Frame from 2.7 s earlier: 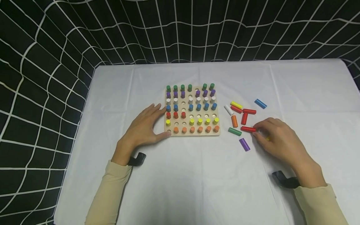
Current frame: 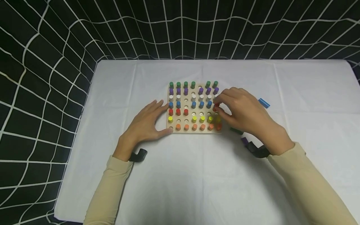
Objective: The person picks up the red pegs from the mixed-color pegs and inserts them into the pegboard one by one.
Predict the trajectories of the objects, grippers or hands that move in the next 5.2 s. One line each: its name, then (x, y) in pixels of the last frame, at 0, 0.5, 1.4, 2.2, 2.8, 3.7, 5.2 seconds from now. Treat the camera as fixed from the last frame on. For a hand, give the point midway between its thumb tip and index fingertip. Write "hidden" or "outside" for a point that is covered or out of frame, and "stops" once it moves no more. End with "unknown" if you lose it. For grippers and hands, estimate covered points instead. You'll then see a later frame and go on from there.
red peg: (216, 108) (201, 108) (193, 110) stops
right hand: (221, 107) (204, 110) (199, 111) (199, 113) (199, 113) (216, 109) (242, 120)

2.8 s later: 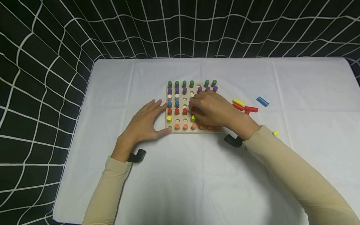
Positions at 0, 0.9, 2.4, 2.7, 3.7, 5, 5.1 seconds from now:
red peg: hidden hidden (243, 118) (244, 117) (246, 116) (250, 121) (250, 121)
right hand: (198, 113) (215, 108) (241, 119) (245, 119) (250, 119) (256, 123) (256, 122)

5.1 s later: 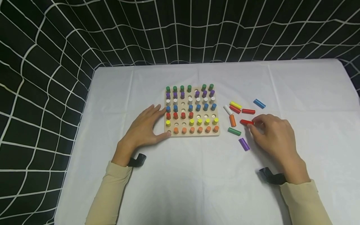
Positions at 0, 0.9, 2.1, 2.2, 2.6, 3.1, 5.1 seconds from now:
red peg: (247, 122) (245, 121) (231, 115) (228, 114) (222, 111) (211, 109) (199, 114)
right hand: (254, 124) (247, 122) (234, 114) (232, 114) (226, 110) (215, 110) (208, 112)

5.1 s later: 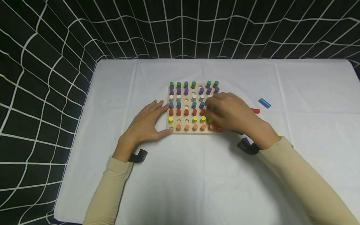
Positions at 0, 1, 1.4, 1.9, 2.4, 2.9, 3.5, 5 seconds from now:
red peg: hidden (238, 108) (239, 108) (238, 109) (238, 112) (241, 115) (244, 116) (238, 113)
right hand: (212, 110) (239, 113) (243, 111) (243, 111) (244, 114) (247, 117) (247, 116) (244, 113)

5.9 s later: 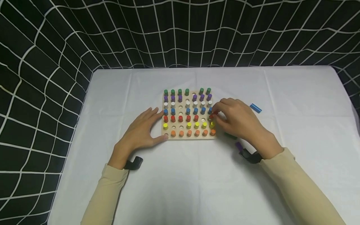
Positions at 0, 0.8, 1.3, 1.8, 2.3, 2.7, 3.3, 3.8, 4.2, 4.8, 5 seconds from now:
red peg: (212, 116) (203, 117) stops
right hand: (218, 115) (208, 117) (207, 117) (207, 117) (211, 117) (224, 114) (233, 117) (241, 117) (247, 116) (249, 119) (250, 119)

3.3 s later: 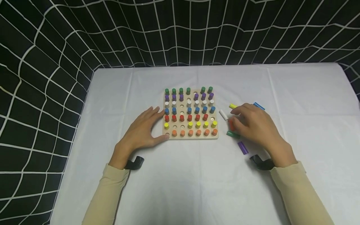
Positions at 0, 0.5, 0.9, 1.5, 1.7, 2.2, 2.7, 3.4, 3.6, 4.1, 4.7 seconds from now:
red peg: hidden hidden (248, 116) (249, 117) (250, 117) (250, 118) (249, 117) (249, 117) (247, 118) (238, 118) (226, 116)
right hand: (235, 116) (243, 116) (250, 116) (252, 118) (253, 118) (255, 119) (255, 118) (253, 118) (250, 118) (241, 116) (229, 115)

